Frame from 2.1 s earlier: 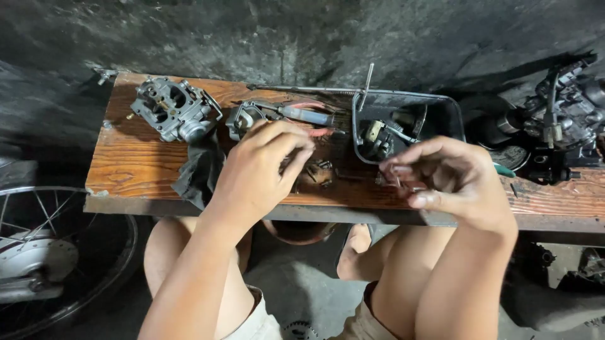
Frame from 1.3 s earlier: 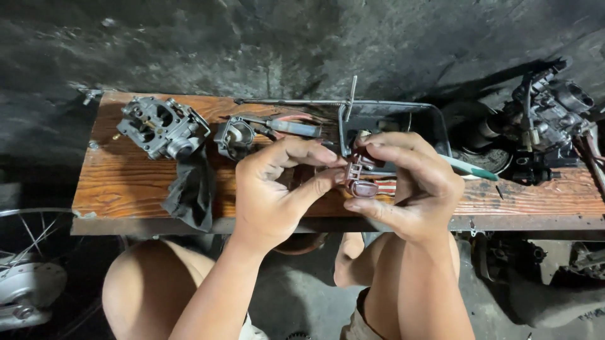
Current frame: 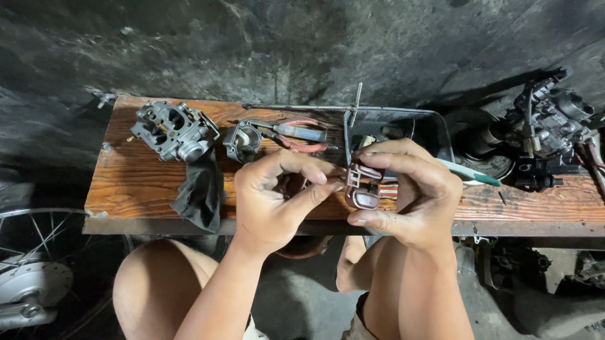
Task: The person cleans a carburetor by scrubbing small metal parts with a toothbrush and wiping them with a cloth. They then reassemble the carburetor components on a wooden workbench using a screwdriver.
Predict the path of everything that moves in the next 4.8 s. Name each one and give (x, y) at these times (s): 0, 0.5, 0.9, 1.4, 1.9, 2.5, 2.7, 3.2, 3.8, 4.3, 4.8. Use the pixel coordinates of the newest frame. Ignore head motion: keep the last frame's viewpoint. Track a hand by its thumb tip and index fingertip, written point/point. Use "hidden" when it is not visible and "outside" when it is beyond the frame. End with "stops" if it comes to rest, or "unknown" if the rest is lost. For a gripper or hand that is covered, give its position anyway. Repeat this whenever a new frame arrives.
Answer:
reddish-brown carburetor float: (364, 184) (362, 183) (365, 182) (367, 181) (366, 177) (364, 175) (364, 174) (345, 167) (321, 164) (330, 162) (353, 177)
gray metal carburetor body: (175, 131) (175, 131) (175, 131) (175, 131) (175, 131) (175, 131) (175, 131) (175, 131) (175, 131) (155, 134) (294, 172)
left hand: (335, 188)/(318, 183) (334, 184)/(316, 181) (341, 186)/(317, 183) (346, 184)/(345, 164) (345, 182)/(342, 166) (342, 183)/(338, 161) (331, 180)/(320, 144) (211, 194)/(196, 187) (197, 158)/(110, 102) (196, 145)/(116, 104) (326, 190)/(252, 151)
right hand: (350, 220)/(368, 160) (346, 210)/(365, 163) (350, 210)/(374, 169) (351, 210)/(374, 167) (351, 203)/(373, 160) (351, 205)/(370, 159) (350, 204)/(369, 158) (336, 194)/(349, 153) (314, 191)/(325, 152) (320, 189)/(334, 150) (342, 205)/(360, 161)

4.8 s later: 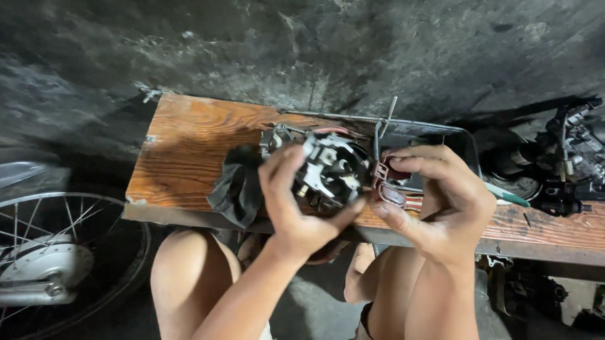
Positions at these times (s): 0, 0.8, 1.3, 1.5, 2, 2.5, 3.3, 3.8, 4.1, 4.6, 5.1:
reddish-brown carburetor float: (390, 181) (375, 179) (371, 179) (370, 178) (368, 180) (366, 179) (360, 176) (309, 150) (231, 128) (216, 145) (246, 164)
gray metal carburetor body: (332, 173) (352, 180) (348, 180) (348, 180) (349, 180) (348, 180) (345, 178) (306, 160) (241, 143) (227, 157) (252, 173)
left hand: (361, 192)/(298, 149) (383, 200)/(331, 165) (379, 200)/(330, 168) (379, 201)/(330, 168) (381, 200)/(331, 168) (381, 201)/(331, 169) (373, 197)/(328, 164) (343, 183)/(268, 136) (274, 162)/(201, 123) (253, 177)/(182, 135) (275, 206)/(219, 146)
right hand: (376, 208)/(399, 167) (357, 204)/(386, 164) (354, 205)/(380, 165) (352, 205)/(379, 166) (351, 206)/(379, 165) (350, 207)/(375, 164) (350, 202)/(370, 162) (381, 178)/(406, 127) (372, 168)/(381, 130) (297, 190)/(294, 158) (368, 164)/(366, 149)

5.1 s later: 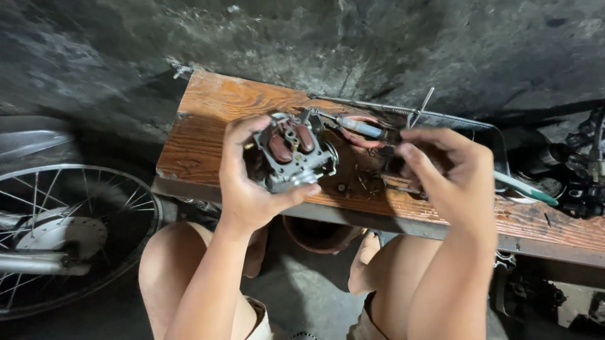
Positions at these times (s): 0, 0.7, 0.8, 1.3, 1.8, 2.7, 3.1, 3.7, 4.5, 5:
reddish-brown carburetor float: (291, 143) (302, 155) (303, 156) (299, 156) (291, 151) (305, 133) (311, 122) (309, 118) (326, 117) (326, 117)
gray metal carburetor body: (292, 153) (304, 164) (304, 165) (300, 164) (293, 160) (306, 143) (312, 131) (311, 128) (326, 127) (326, 127)
small metal float bowl: (310, 118) (310, 118) (310, 118) (310, 118) (310, 118) (297, 90) (292, 86) stops
left hand: (316, 187)/(266, 122) (322, 191)/(293, 132) (322, 191)/(294, 130) (317, 193)/(295, 131) (310, 190)/(286, 126) (322, 173)/(297, 111) (320, 159)/(303, 99) (337, 147)/(296, 87) (432, 145)/(434, 137) (449, 151)/(451, 124)
right hand: (407, 153)/(405, 138) (354, 203)/(347, 181) (351, 203)/(345, 185) (353, 195)/(350, 184) (352, 189)/(347, 174) (313, 89)/(308, 73) (362, 141)/(360, 133) (359, 190)/(355, 183) (511, 163)/(516, 152) (560, 213)/(563, 191)

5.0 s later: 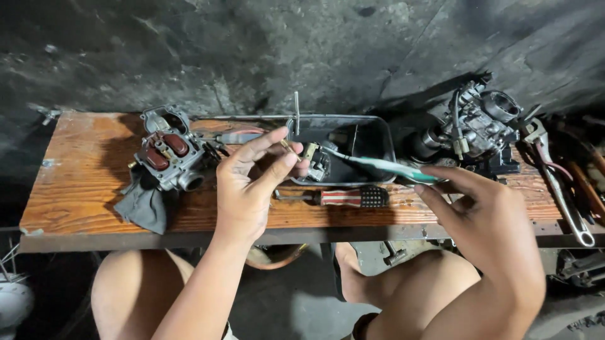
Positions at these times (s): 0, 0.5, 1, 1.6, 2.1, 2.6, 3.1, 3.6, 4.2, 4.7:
green and white toothbrush: (385, 166) (388, 160) (367, 162) (383, 163) (383, 156) (394, 158) (399, 167) (390, 161) stops
thin brass jet tube: (290, 150) (307, 158) (316, 162) (320, 167) (322, 162) (320, 162) (322, 167) stops
left hand: (289, 161)/(285, 133) (313, 178)/(306, 141) (322, 170)/(322, 137) (324, 176)/(318, 130) (324, 176)/(317, 130) (327, 175)/(323, 139) (327, 177)/(324, 161) (333, 180)/(325, 137) stops
right hand: (424, 197)/(427, 173) (418, 172)/(422, 161) (371, 174)/(369, 161) (425, 161)/(415, 159) (426, 159)/(416, 153) (440, 156)/(430, 154) (449, 165)/(437, 161) (432, 159)/(421, 154) (435, 162)/(425, 156) (441, 163)/(428, 158)

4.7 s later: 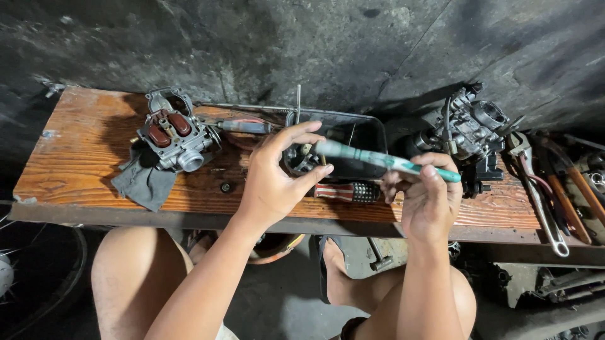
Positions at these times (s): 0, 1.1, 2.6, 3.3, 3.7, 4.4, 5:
green and white toothbrush: (388, 161) (392, 155) (401, 164) (399, 164) (396, 164) (383, 164) (357, 170)
left hand: (333, 171)/(324, 127) (333, 167)/(331, 161) (326, 156)/(323, 155) (329, 159)/(324, 156) (328, 159)/(324, 155) (322, 145)/(325, 138) (265, 157)/(266, 146)
right hand: (433, 166)/(421, 161) (436, 168)/(423, 159) (450, 171)/(436, 165) (448, 171)/(434, 164) (447, 172)/(434, 165) (396, 170)/(395, 162) (378, 202)/(397, 157)

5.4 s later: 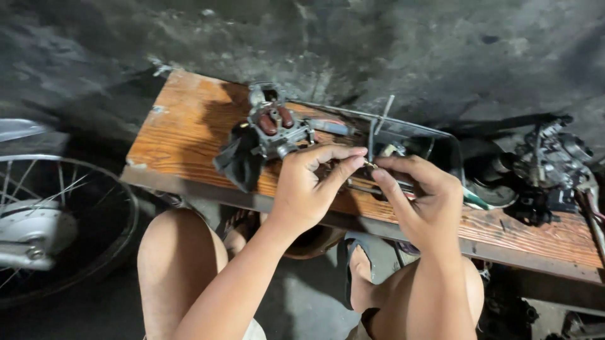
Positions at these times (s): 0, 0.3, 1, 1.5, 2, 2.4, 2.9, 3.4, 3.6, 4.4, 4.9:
dark gray cloth: (240, 161) (240, 161) (238, 154) (199, 140) (310, 152) (371, 157) (388, 157) (395, 157) (382, 163) (378, 174) (375, 170)
thin brass jet tube: (371, 164) (317, 156) (271, 154) (278, 149) (332, 148) (349, 149) (371, 150) (395, 151) (391, 148) (389, 161) (386, 156)
left hand: (361, 161)/(365, 156) (298, 154)/(295, 139) (231, 156)/(223, 150) (163, 129)/(155, 128) (300, 169)/(293, 158) (371, 159)/(377, 143) (384, 147)/(396, 139) (402, 157)/(405, 143) (396, 151)/(401, 144) (395, 164)/(401, 156) (391, 161)/(398, 146)
right hand: (376, 173)/(378, 166) (326, 167)/(329, 162) (280, 157)/(276, 151) (287, 153)/(286, 148) (342, 156)/(343, 150) (382, 174)/(383, 167) (397, 166)/(398, 166) (406, 167)/(407, 166) (396, 169)/(398, 168) (390, 178)/(400, 177) (392, 170)/(389, 167)

